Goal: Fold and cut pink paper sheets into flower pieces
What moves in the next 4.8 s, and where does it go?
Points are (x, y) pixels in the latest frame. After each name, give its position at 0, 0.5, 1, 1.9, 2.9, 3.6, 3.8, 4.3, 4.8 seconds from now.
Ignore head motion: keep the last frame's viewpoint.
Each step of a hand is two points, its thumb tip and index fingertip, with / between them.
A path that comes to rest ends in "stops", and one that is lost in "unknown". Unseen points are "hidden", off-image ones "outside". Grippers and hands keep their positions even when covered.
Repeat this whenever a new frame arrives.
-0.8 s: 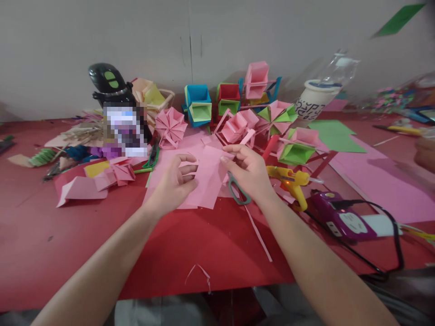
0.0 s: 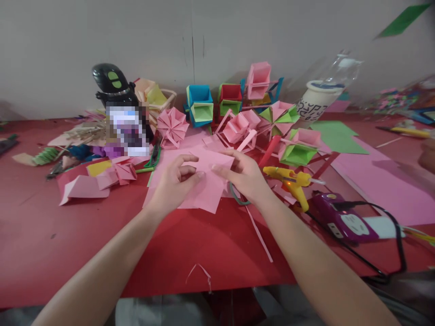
small pink paper sheet: (209, 179) (213, 164) (206, 166) (206, 160) (207, 163) (208, 162) (207, 163) (208, 163) (212, 169)
left hand: (204, 174)/(198, 163) (195, 163)/(189, 154) (200, 169)/(200, 157) (200, 165)/(208, 165) (203, 170)/(201, 168) (199, 166)/(198, 171) (201, 167)/(196, 173) (203, 168)/(196, 173) (202, 173)/(199, 176)
right hand: (212, 169)/(215, 155) (219, 171)/(213, 165) (222, 182)/(201, 174) (209, 171)/(208, 169) (211, 169)/(218, 171) (210, 168)/(218, 171) (210, 169)/(218, 171) (211, 171)/(215, 169) (210, 174)/(213, 161)

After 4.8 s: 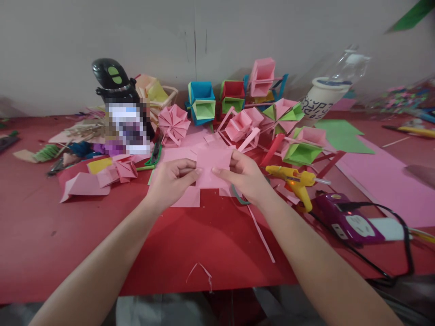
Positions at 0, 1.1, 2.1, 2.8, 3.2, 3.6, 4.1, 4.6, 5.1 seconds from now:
small pink paper sheet: (213, 168) (210, 177) (210, 172) stops
left hand: (204, 172)/(201, 174) (197, 169)/(201, 165) (207, 173)/(203, 161) (207, 174)/(206, 164) (205, 172)/(204, 161) (203, 171)/(202, 160) stops
right hand: (212, 172)/(215, 159) (228, 176)/(207, 176) (209, 175)/(217, 168) (205, 181)/(207, 170) (207, 177)/(209, 170) (219, 166)/(210, 152) (210, 170)/(213, 159) (211, 166)/(214, 164) (212, 166)/(213, 165)

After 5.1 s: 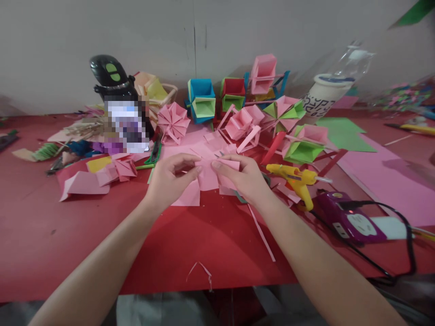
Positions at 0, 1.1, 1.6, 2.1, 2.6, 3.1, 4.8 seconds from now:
left hand: (202, 169)/(201, 162) (203, 169)/(204, 171) (203, 169)/(204, 172) (203, 170)/(205, 172) (199, 167)/(199, 171) (201, 168)/(200, 171) (209, 176)/(209, 169)
right hand: (211, 165)/(213, 163) (207, 169)/(207, 172) (209, 169)/(208, 169) (207, 169)/(208, 170) (214, 165)/(213, 167) (214, 164)/(215, 164) (209, 173)/(215, 177)

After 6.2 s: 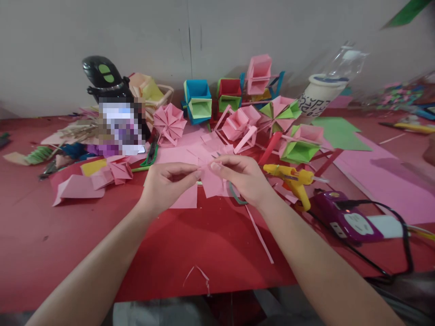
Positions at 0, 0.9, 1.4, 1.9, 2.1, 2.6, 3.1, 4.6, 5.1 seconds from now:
small pink paper sheet: (213, 177) (211, 174) (209, 172) (207, 170) (209, 169) (208, 175) (207, 174) (209, 169) (209, 169)
left hand: (203, 174)/(203, 172) (200, 174)/(205, 170) (199, 169)/(200, 167) (197, 168)/(198, 168) (194, 167)/(194, 168) (191, 169)/(192, 172) (197, 166)/(195, 175) (201, 169)/(194, 185) (207, 171)/(198, 183)
right hand: (210, 169)/(210, 168) (210, 172)/(210, 169) (208, 171)/(208, 150) (208, 171)/(202, 154) (214, 164)/(208, 155) (207, 169)/(208, 168) (208, 168)/(211, 171) (213, 160)/(213, 164) (213, 160)/(213, 163)

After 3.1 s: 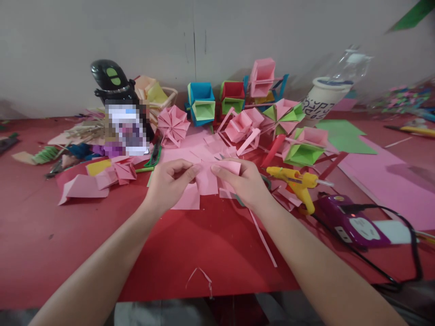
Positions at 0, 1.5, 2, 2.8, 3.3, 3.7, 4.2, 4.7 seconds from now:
small pink paper sheet: (211, 176) (212, 171) (212, 170) (211, 180) (203, 201) (204, 203) (202, 200) (210, 194)
left hand: (200, 167)/(199, 176) (204, 170)/(197, 186) (210, 173)/(201, 184) (198, 170)/(191, 182) (205, 180)/(203, 189) (206, 180)/(205, 187) (202, 177)/(201, 184) (193, 177)/(193, 181)
right hand: (212, 169)/(214, 173) (217, 162)/(217, 166) (217, 161)/(217, 164) (211, 169)/(211, 168) (209, 181)/(217, 190) (208, 183)/(219, 195) (209, 180)/(213, 187) (215, 174)/(218, 181)

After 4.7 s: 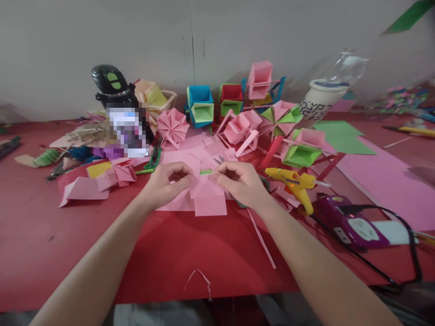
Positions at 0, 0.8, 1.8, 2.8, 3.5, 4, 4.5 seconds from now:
small pink paper sheet: (209, 195) (206, 203) (202, 192) (206, 197) (210, 178) (205, 177) (208, 176)
left hand: (191, 178)/(192, 182) (195, 184)/(196, 188) (191, 175)/(191, 178) (198, 181)/(198, 183) (203, 184)/(197, 178) (207, 186)/(206, 175) (205, 176)/(202, 179)
right hand: (213, 175)/(216, 182) (211, 187)/(211, 189) (207, 180)/(208, 186) (209, 179)/(212, 185) (212, 167)/(210, 166) (205, 178)/(205, 173) unknown

